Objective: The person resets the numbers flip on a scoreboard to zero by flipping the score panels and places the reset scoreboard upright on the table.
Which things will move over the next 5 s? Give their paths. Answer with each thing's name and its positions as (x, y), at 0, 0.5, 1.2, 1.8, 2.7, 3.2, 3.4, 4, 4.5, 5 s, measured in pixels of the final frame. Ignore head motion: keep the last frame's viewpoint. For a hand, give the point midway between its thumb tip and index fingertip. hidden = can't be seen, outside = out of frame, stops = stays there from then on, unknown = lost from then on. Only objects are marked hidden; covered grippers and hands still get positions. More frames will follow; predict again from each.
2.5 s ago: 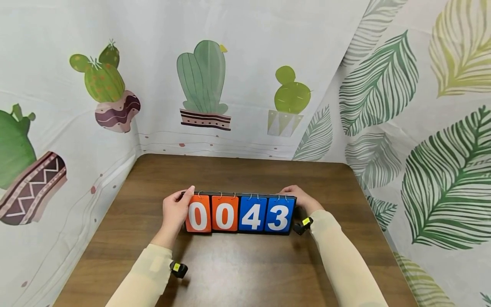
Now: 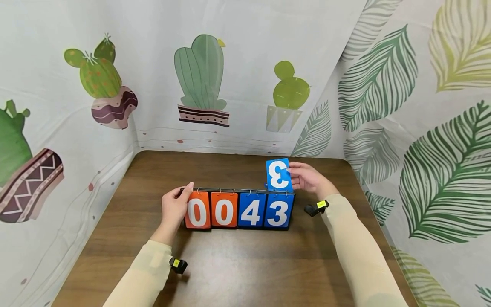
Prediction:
blue flip card, 2 on front and 3 on back: (278, 175) (282, 171) (287, 193) (283, 211) (279, 211) stops
right hand: (279, 168) (284, 167) (287, 193) (277, 218) (270, 234) (279, 203) (288, 176) (272, 188) (269, 191) (271, 192)

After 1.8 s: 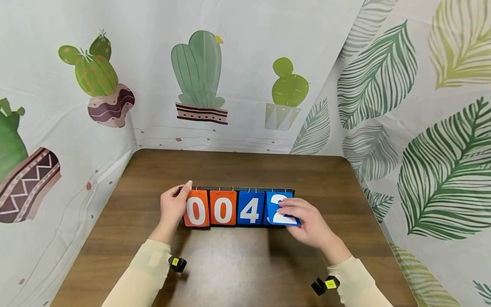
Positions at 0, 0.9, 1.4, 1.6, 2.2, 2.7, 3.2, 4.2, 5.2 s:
blue flip card, 1 on front and 2 on back: hidden hidden hidden hidden hidden hidden hidden (274, 186) (281, 170)
right hand: (276, 216) (269, 232) (278, 201) (287, 174) (271, 186) (268, 189) (270, 190) (270, 184) (279, 154)

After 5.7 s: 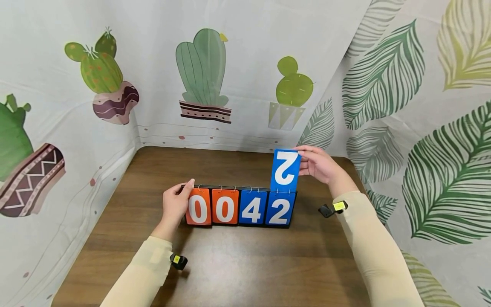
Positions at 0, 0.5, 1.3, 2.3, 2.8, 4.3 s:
blue flip card, 1 on front and 2 on back: (286, 170) (288, 185) (282, 208) stops
right hand: (289, 152) (289, 180) (279, 216) (273, 215) (292, 176) (272, 190)

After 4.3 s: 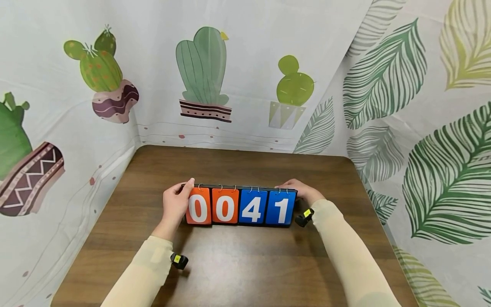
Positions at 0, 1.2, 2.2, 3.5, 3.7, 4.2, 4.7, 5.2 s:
blue flip card, 0 on front and 1 on back: hidden (282, 170) (291, 187) (280, 213) (279, 210) stops
right hand: (272, 190) (286, 159) (287, 188) (271, 228) (269, 229) (282, 206) (282, 155) (255, 177)

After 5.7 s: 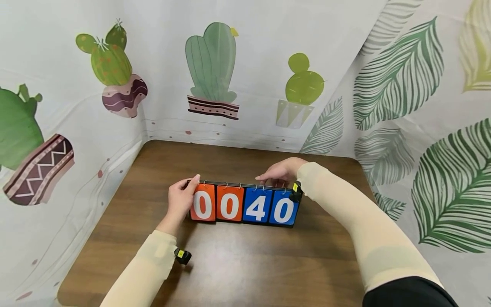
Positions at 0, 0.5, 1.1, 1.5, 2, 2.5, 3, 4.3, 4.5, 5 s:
right hand: (253, 183) (248, 184) (247, 187) (245, 183) (240, 182) (241, 181) (241, 182) (256, 157) (258, 152) (254, 152)

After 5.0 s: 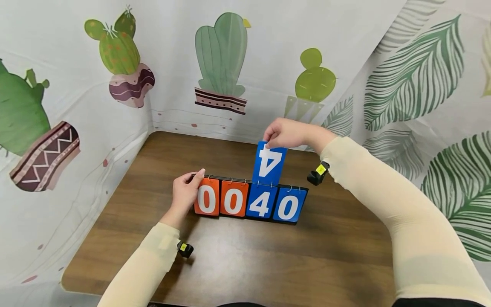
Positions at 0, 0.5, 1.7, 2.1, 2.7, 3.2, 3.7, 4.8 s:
blue flip card, 3 on front and 4 on back: (269, 163) (264, 186) (262, 199) stops
right hand: (261, 148) (255, 194) (248, 221) (264, 188) (246, 172) (249, 178) (242, 181) (248, 185)

